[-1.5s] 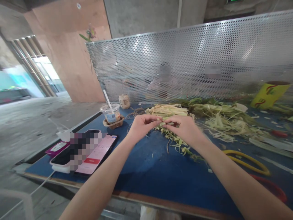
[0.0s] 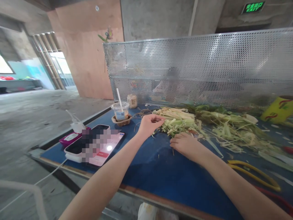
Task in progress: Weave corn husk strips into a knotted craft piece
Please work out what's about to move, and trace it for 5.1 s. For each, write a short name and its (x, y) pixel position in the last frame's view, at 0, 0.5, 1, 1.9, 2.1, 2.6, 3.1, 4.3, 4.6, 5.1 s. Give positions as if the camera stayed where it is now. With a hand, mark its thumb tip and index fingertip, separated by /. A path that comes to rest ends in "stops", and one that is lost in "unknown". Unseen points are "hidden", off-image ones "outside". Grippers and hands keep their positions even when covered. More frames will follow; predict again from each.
knotted green corn husk craft piece: (162, 123) (170, 128) (178, 131) (178, 132) (179, 132) (179, 131) (179, 128) stops
left hand: (164, 121)/(165, 120) (171, 127)/(174, 128) (177, 130)/(178, 131) (175, 130)/(177, 131) (176, 130)/(177, 131) (176, 130)/(177, 132) (177, 130)/(179, 131) (181, 130)/(179, 129) (179, 129)/(177, 127) (178, 129)/(177, 127)
right hand: (175, 146)/(172, 148) (191, 124)/(189, 123) (180, 130)/(179, 130) (176, 138)/(176, 130) (177, 137)/(176, 130) (177, 131)/(178, 130) (183, 129)/(179, 127) (184, 127)/(182, 129) (183, 130)/(183, 122) (184, 130)/(183, 131)

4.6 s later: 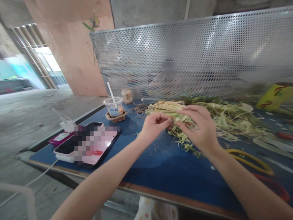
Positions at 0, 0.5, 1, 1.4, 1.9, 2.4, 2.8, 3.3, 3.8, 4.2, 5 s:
knotted green corn husk craft piece: (175, 122) (175, 121) (177, 125) (176, 124) (176, 120) (178, 122) (176, 124) (174, 121) (175, 121) (178, 128) (178, 134)
left hand: (174, 121)/(172, 120) (174, 121)/(172, 120) (174, 125)/(176, 126) (174, 125)/(176, 126) (171, 122)/(175, 122) (173, 124)/(174, 121) (174, 128)/(170, 128) (172, 120)/(168, 127) (173, 121)/(170, 127) (177, 127)/(172, 133) (179, 133)/(172, 139)
right hand: (178, 122)/(177, 114) (179, 122)/(179, 123) (178, 125)/(181, 126) (179, 121)/(183, 122) (180, 121)/(182, 123) (179, 119)/(182, 122) (175, 123)/(179, 125) (179, 121)/(181, 123) (180, 120)/(181, 122) (179, 124)/(180, 124) (178, 130)/(179, 128)

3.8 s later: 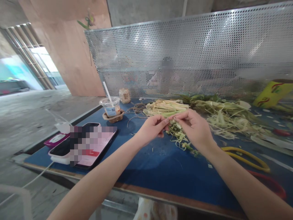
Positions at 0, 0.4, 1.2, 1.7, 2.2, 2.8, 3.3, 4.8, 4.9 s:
knotted green corn husk craft piece: (171, 120) (174, 127) (174, 133) (175, 133) (172, 128) (171, 124) (171, 122) stops
left hand: (170, 120)/(166, 126) (174, 126)/(169, 132) (175, 132)/(169, 138) (176, 132)/(170, 139) (172, 127)/(167, 134) (169, 125)/(167, 130) (168, 123)/(167, 127) (171, 126)/(169, 126) (172, 128)/(170, 127)
right hand: (176, 119)/(178, 122) (175, 123)/(176, 124) (174, 130)/(175, 127) (176, 130)/(174, 132) (179, 125)/(171, 122) (176, 124)/(173, 123) (176, 128)/(171, 118) (176, 119)/(176, 123) (176, 119)/(177, 123)

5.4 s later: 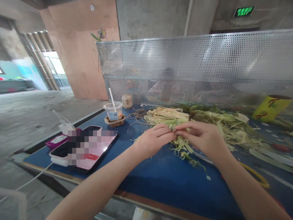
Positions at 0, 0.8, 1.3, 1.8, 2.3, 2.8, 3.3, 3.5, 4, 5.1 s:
knotted green corn husk craft piece: (176, 134) (173, 136) (172, 137) (173, 141) (176, 143) (177, 143) (177, 142) (177, 142) (178, 142) (181, 145)
left hand: (172, 139)/(175, 139) (171, 136)/(173, 138) (169, 137)/(170, 139) (171, 140)/(171, 143) (173, 142)/(174, 143) (174, 142)/(174, 144) (174, 141)/(175, 143) (174, 142)/(174, 144) (173, 142)/(174, 144) (177, 146)/(178, 147)
right hand: (178, 133)/(177, 130) (177, 136)/(170, 134) (178, 139)/(173, 136) (181, 142)/(174, 139) (181, 142)/(178, 141) (182, 143)/(180, 144) (185, 143)/(183, 144) (183, 142)/(180, 138) (185, 143)/(183, 142) (188, 143)/(183, 141)

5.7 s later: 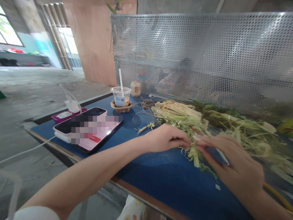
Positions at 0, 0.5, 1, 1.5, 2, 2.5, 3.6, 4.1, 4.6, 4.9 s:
knotted green corn husk craft piece: (193, 147) (192, 146) (191, 146) (191, 145) (193, 150) (192, 149) (190, 149) (191, 152) (194, 153) (196, 154)
left hand: (188, 144)/(191, 147) (187, 144)/(189, 148) (187, 145)/(186, 145) (185, 141)/(187, 143) (190, 149)/(191, 150) (188, 145)/(191, 149) (185, 146)/(188, 150) (184, 149)/(189, 154) (189, 150)/(193, 155) (191, 150)/(195, 156)
right hand: (202, 147)/(198, 143) (201, 146)/(199, 139) (198, 146)/(194, 140) (201, 147)/(197, 147) (200, 144)/(197, 145) (201, 148)/(196, 143) (205, 151)/(189, 146) (204, 154)/(190, 150) (206, 154)/(195, 148) (208, 153)/(194, 148)

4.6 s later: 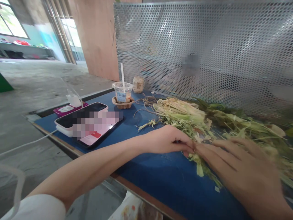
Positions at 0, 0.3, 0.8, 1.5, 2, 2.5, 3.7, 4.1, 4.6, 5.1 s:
left hand: (190, 151)/(194, 156) (192, 151)/(195, 157) (191, 151)/(195, 157) (191, 152)/(192, 158) (191, 151)/(193, 158) (193, 149)/(191, 154) (192, 150)/(194, 155) (196, 151)/(196, 154) (194, 148)/(195, 152) (192, 148)/(190, 149)
right hand: (208, 156)/(196, 150) (210, 156)/(195, 150) (202, 152)/(196, 151) (202, 153)/(194, 150) (201, 153)/(197, 153) (205, 150)/(200, 150) (204, 152)/(204, 156) (207, 151)/(203, 151) (210, 148)/(204, 150) (211, 150)/(200, 147)

